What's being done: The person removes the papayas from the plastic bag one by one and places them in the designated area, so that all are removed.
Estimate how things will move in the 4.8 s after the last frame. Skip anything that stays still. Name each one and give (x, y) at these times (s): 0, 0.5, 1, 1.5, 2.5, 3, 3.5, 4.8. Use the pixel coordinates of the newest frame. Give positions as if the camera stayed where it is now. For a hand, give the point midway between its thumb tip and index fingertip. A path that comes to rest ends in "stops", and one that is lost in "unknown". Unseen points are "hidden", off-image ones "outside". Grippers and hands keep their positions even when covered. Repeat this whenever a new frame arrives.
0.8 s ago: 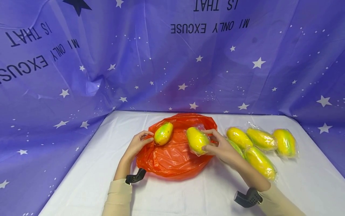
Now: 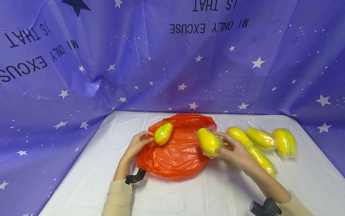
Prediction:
plastic-wrapped yellow-green papaya: (210, 142) (222, 142) (234, 140) (252, 139) (276, 149) (279, 155) (280, 159) (278, 163)
right hand: (214, 142) (227, 141) (242, 141) (261, 141) (287, 149) (289, 153) (289, 158) (286, 161)

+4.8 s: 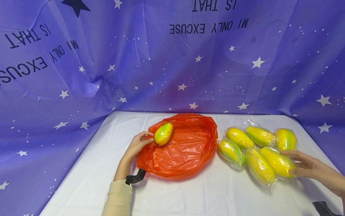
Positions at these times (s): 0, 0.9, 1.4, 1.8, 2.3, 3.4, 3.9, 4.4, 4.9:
right hand: (286, 161) (287, 156) (282, 147) (264, 142) (244, 140) (199, 137) (186, 133) (178, 128) (169, 128)

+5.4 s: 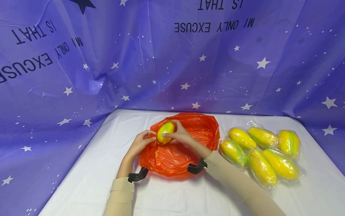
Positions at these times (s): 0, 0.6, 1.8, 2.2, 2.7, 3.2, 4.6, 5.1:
plastic-wrapped yellow-green papaya: (166, 133) (166, 133) (167, 133) (169, 136) (175, 141) (183, 145) (213, 153) hidden
right hand: (166, 128) (168, 132) (166, 130) (169, 134) (175, 138) (183, 142) (216, 151) unknown

